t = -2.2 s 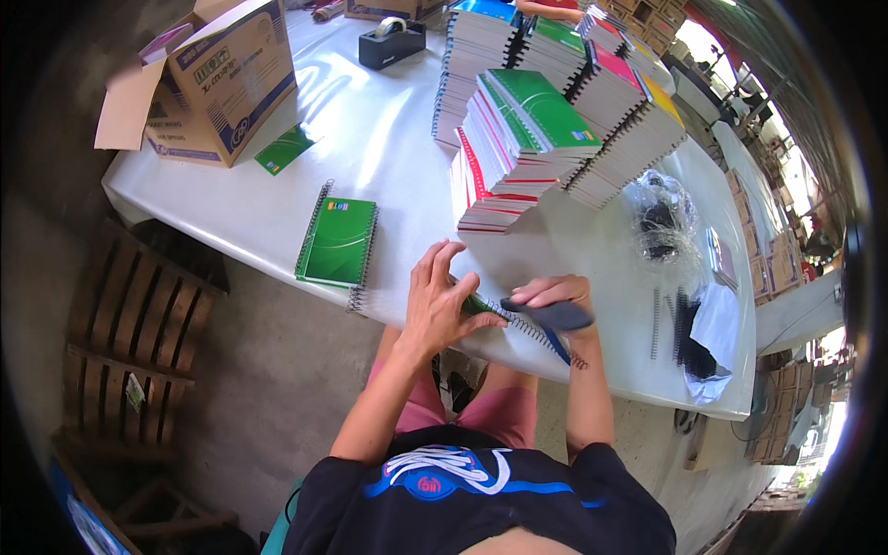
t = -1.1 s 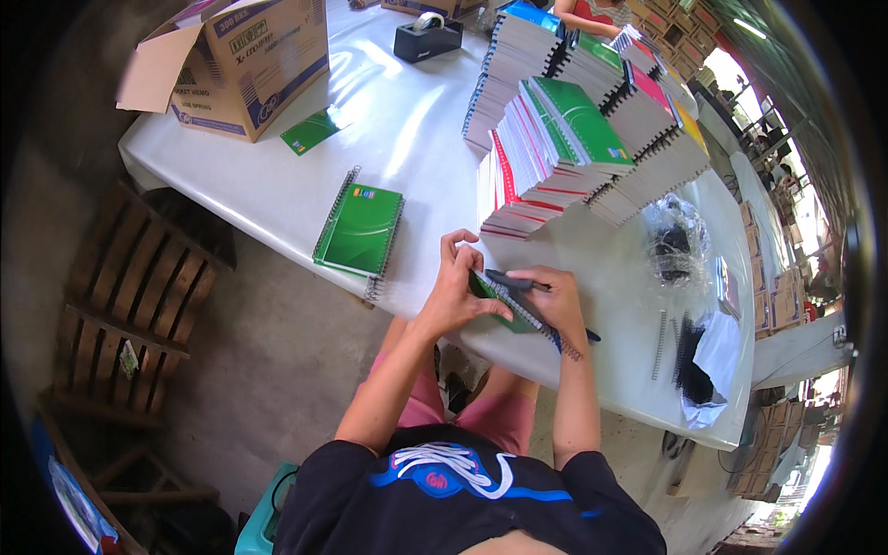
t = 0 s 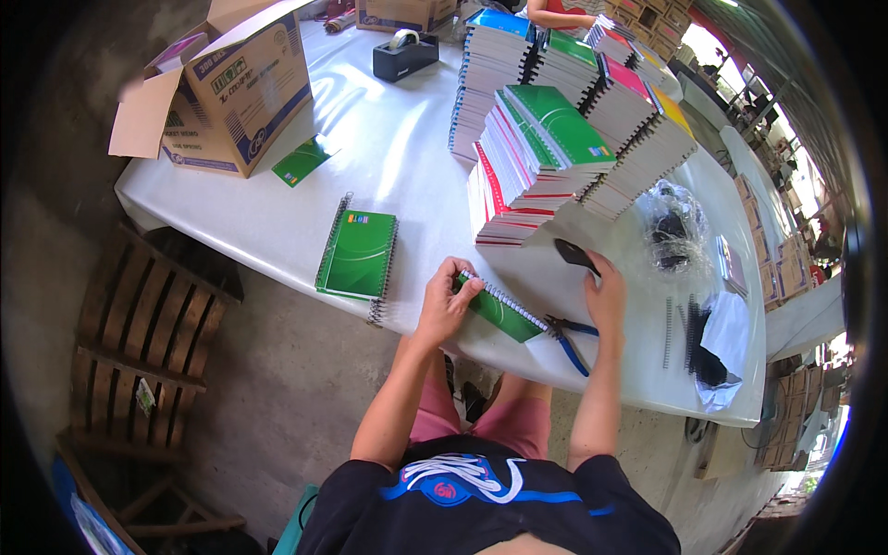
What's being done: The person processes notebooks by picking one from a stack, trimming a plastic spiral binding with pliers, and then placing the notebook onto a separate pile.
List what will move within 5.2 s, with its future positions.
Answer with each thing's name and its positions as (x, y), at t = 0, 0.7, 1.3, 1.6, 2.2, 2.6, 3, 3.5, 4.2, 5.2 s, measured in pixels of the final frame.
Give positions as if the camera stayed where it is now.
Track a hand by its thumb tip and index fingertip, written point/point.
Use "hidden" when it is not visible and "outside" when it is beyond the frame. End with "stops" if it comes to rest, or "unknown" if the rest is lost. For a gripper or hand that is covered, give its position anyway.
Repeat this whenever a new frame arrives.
blue-handled pliers: (568, 337) (521, 320) (519, 332) (575, 329) (585, 337) stops
green notebook: (501, 311) (499, 280) (483, 271) (455, 278) (368, 256) (360, 254) (352, 250) stops
green notebook: (561, 125) (561, 125) (561, 125) (561, 125) (561, 125) (561, 125) (561, 125) (590, 108) (466, 299) (471, 297)
black spiral coil: (508, 302) (512, 273) (489, 267) (448, 252) (334, 246) (332, 235) stops
black spiral coil: (667, 332) (667, 332) (667, 332) (667, 332) (667, 332) (667, 332) (667, 332) (667, 332) (664, 314) (541, 312)
left hand: (488, 286)/(468, 276) (485, 299)/(481, 274) (468, 290)/(456, 270) (393, 279)/(396, 264) (327, 281)/(318, 268) (319, 266)/(321, 250) (284, 287)/(277, 275) (389, 268)/(363, 233) (485, 310)/(479, 298) (514, 315)/(493, 294)
right hand: (581, 277)/(584, 252) (506, 344)/(512, 312) (518, 345)/(513, 319) (555, 331)/(570, 305) (380, 234)/(385, 202) (369, 201)/(373, 206) (455, 162)/(485, 121) (601, 123)/(618, 119) (661, 324)/(679, 306) (536, 312)/(524, 300)

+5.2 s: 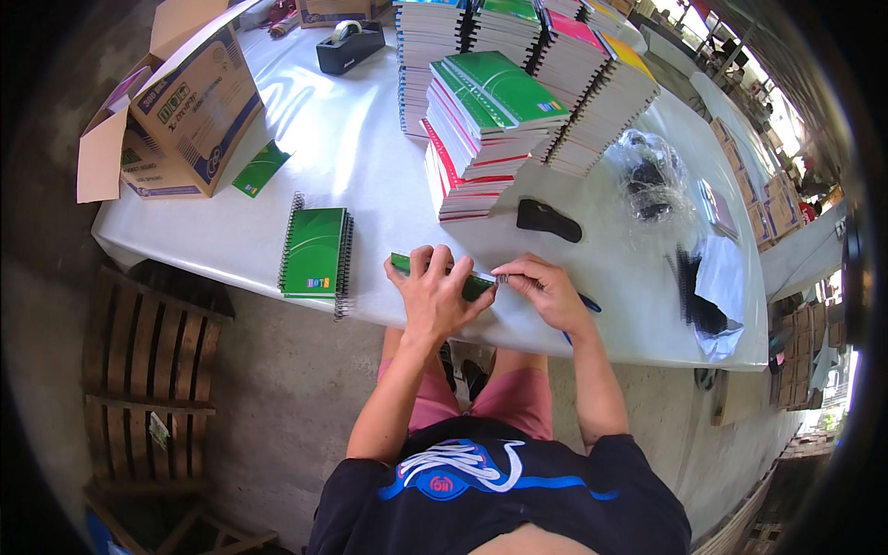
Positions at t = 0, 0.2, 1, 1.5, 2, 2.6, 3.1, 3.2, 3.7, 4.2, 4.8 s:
black rubber pad: (548, 219) (548, 219) (544, 232) (539, 280) (486, 261) (461, 250) (549, 229) (549, 236) stops
blue-handled pliers: (581, 301) (581, 301) (581, 301) (581, 301) (581, 301) (581, 301) (581, 301) (581, 301) (497, 296) (473, 324) (570, 295)
green notebook: (443, 276) (446, 275) (460, 283) (457, 284) (463, 275) (474, 275) (474, 277) (473, 279) (463, 248) (459, 240) (375, 261)
black spiral coil: (516, 282) (516, 294) (526, 308) (538, 303) (515, 288) (490, 275) (483, 266) (478, 265) (471, 241) (471, 234) (363, 231)
left hand: (489, 288)/(464, 270) (491, 290)/(463, 268) (490, 297)/(449, 272) (490, 297)/(450, 272) (490, 292)/(447, 259) (487, 288)/(431, 236) (456, 259)/(438, 249) (451, 259)/(443, 258) (453, 268)/(442, 245) (444, 271)/(437, 249) (328, 289)/(321, 273)
right hand: (511, 283)/(497, 272) (508, 288)/(494, 276) (551, 252)/(538, 231) (518, 281)/(504, 271) (503, 272)/(487, 260) (491, 258)/(473, 238) (565, 256)/(561, 225) (573, 288)/(582, 255) (497, 325)/(498, 287) (493, 322)/(469, 298) (443, 264)/(453, 215)

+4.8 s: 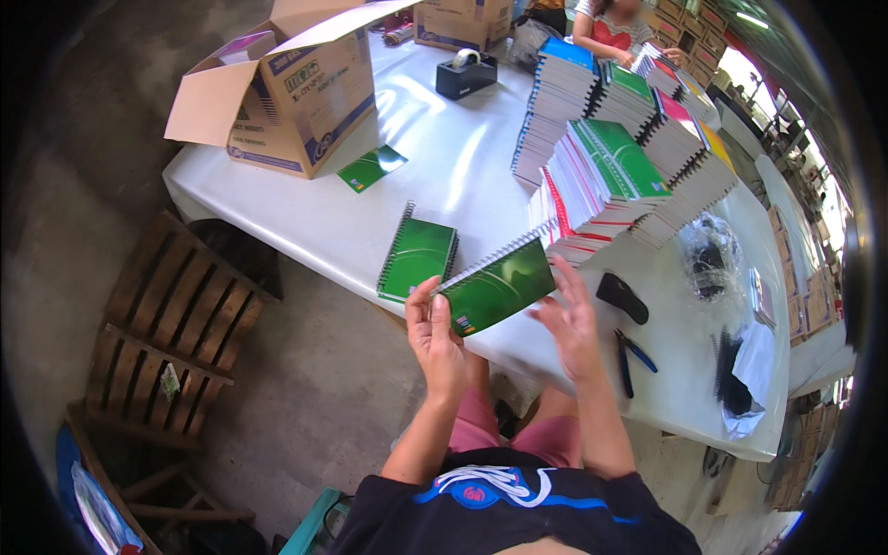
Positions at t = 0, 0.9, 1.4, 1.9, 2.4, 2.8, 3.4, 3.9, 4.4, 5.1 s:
green notebook: (497, 284) (431, 264) (423, 257) stops
green notebook: (626, 158) (626, 158) (637, 155) (545, 316) (526, 330) (533, 330) (531, 329) (532, 330) (539, 326) (545, 325)
black spiral coil: (493, 255) (459, 276) (450, 274) stops
left hand: (436, 298)/(431, 282) (420, 285)/(402, 262) (409, 277)/(400, 260) (559, 328)/(562, 318) (569, 358)/(554, 331) (578, 349)/(560, 327) (572, 344)/(558, 328) (575, 347)/(560, 327) (577, 349)/(561, 325) (576, 351)/(563, 320)
right hand: (546, 302)/(559, 261) (533, 193)/(523, 139) (648, 180)/(666, 159) (601, 357)/(629, 318) (728, 363)/(737, 349) (721, 350)/(732, 341) (703, 331)/(724, 321) (622, 352)/(618, 338) (594, 345)/(588, 335) (606, 342)/(605, 311)

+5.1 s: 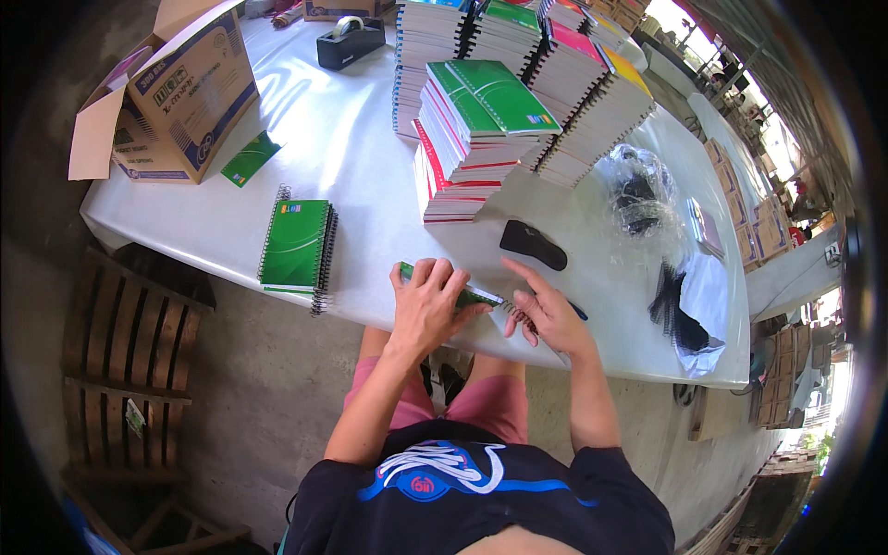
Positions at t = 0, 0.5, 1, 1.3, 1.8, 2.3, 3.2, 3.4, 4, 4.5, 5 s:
black rubber pad: (533, 244) (534, 299) (493, 281) (524, 288) (469, 268) (484, 248) (569, 243) stops
blue-handled pliers: (572, 308) (572, 308) (572, 308) (572, 308) (572, 308) (572, 308) (476, 302) (473, 310) (540, 297) stops
green notebook: (450, 286) (463, 297) (458, 295) (457, 290) (471, 292) (475, 293) (454, 252) (452, 253) (401, 259) (301, 221) (295, 239)
black spiral coil: (522, 318) (526, 328) (521, 324) (514, 320) (493, 300) (487, 288) (469, 245) (467, 245) (395, 230) (275, 204) (270, 229)
left hand: (485, 310)/(462, 279) (491, 313)/(453, 287) (487, 314)/(447, 284) (485, 314)/(445, 274) (484, 310)/(428, 247) (477, 290)/(432, 249) (441, 284)/(435, 264) (445, 286)/(436, 270) (349, 272)/(329, 249) (269, 272)/(261, 254) (241, 292)/(229, 278)
right hand: (518, 296)/(511, 262) (523, 302)/(508, 290) (512, 299)/(499, 279) (502, 297)/(488, 279) (487, 273)/(477, 264) (509, 260)/(490, 243) (472, 328)/(471, 293) (473, 334)/(469, 301) (536, 307)/(543, 282) (318, 199)/(321, 165) (345, 168)/(346, 128)

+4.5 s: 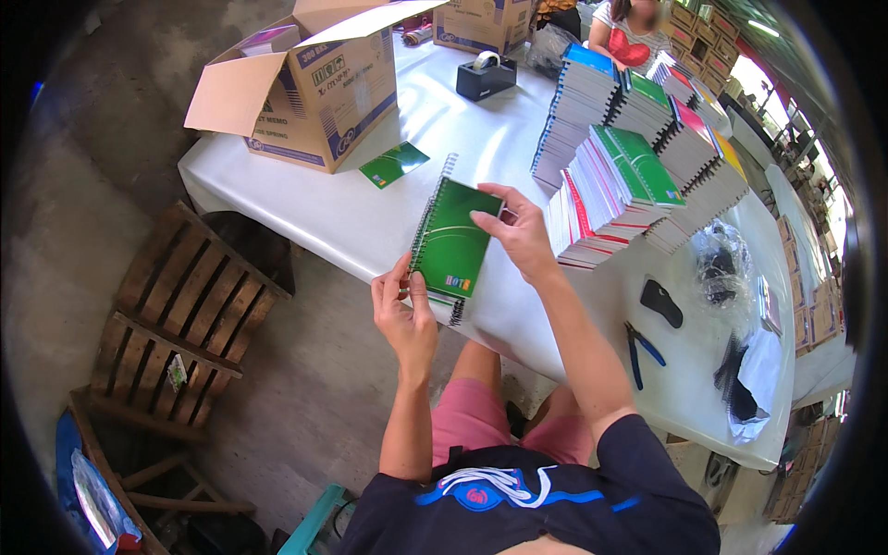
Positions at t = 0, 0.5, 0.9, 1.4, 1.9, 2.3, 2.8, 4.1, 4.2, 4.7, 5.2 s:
black rubber pad: (660, 302) (660, 302) (660, 302) (660, 302) (660, 302) (660, 302) (660, 302) (657, 301) (662, 299) (634, 346) (596, 338)
green notebook: (455, 237) (439, 253) stops
green notebook: (644, 166) (644, 166) (666, 162) (569, 327) (547, 328) (554, 325) (548, 328) (576, 340) stops
black spiral coil: (430, 215) (416, 239) stops
black spiral coil: hidden hidden hidden hidden hidden hidden (629, 349) (624, 372) (624, 369) (616, 365) (614, 376)
left hand: (415, 277)/(407, 258) (375, 288)/(360, 272) (422, 284)/(390, 260) (554, 324)/(571, 312) (576, 341)/(562, 321) (585, 340)/(571, 318) (587, 343)/(574, 325) (595, 357)/(571, 327) (595, 358)/(569, 329) (592, 359)/(571, 326) (586, 347)/(564, 305)
right hand: (474, 222)/(478, 191) (510, 200)/(519, 166) (674, 167)/(691, 168) (689, 353)/(699, 344) (738, 355)/(743, 350) (756, 347)/(763, 336) (616, 348)/(615, 332) (666, 315)/(663, 298) (664, 319)/(665, 301) (623, 357)/(626, 345) (618, 334)/(613, 321)

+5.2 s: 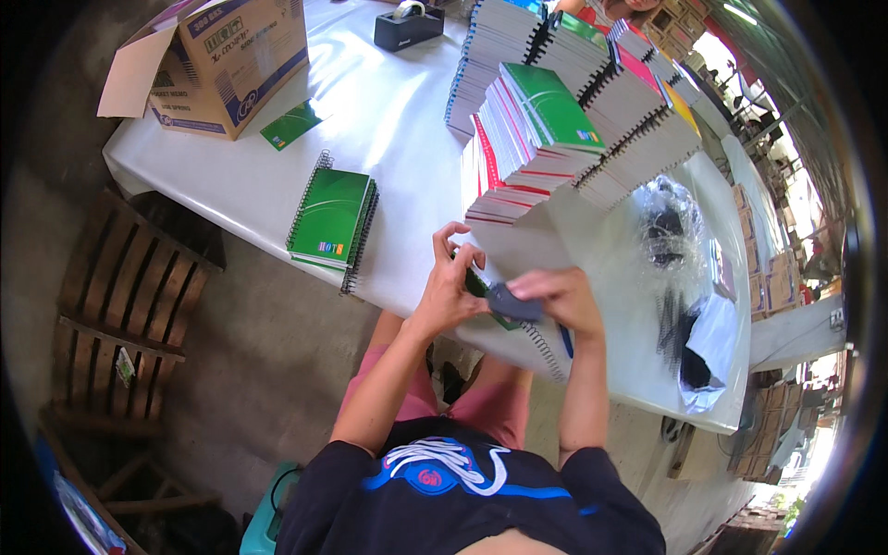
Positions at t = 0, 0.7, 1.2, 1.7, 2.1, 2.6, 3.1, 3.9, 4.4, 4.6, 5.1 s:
black rubber pad: (515, 301) (499, 274) (600, 259) stops
blue-handled pliers: (568, 337) (568, 337) (568, 337) (575, 319) (508, 316) (522, 318) (564, 314) stops
green notebook: (490, 298) (493, 299) (497, 299) (498, 263) (492, 252) (477, 246) (405, 247) (332, 221) (336, 211) stops
green notebook: (555, 107) (555, 107) (555, 107) (555, 107) (555, 107) (555, 107) (555, 107) (555, 107) (564, 111) (580, 100) (489, 277)
black spiral coil: (538, 344) (522, 311) (503, 287) (507, 258) (502, 252) (480, 238) (394, 209) (368, 233) stops
left hand: (506, 310)/(477, 265) (503, 317)/(462, 249) (484, 286)/(470, 260) (478, 282)/(472, 265) (478, 285)/(471, 270) (452, 266)/(433, 253) (332, 272)/(321, 252) (329, 245)/(298, 221) (315, 236)/(303, 221) (324, 230)/(279, 205) (479, 280)/(498, 273)
right hand: (541, 297)/(535, 282) (512, 282)/(497, 269) (603, 281)/(607, 259) (555, 335)/(578, 298) (502, 351)/(512, 308) (518, 338)/(526, 302) (455, 244)/(468, 200) (449, 145)/(436, 93) (580, 117)/(596, 127) (609, 121)/(614, 123) (651, 317)/(672, 305)

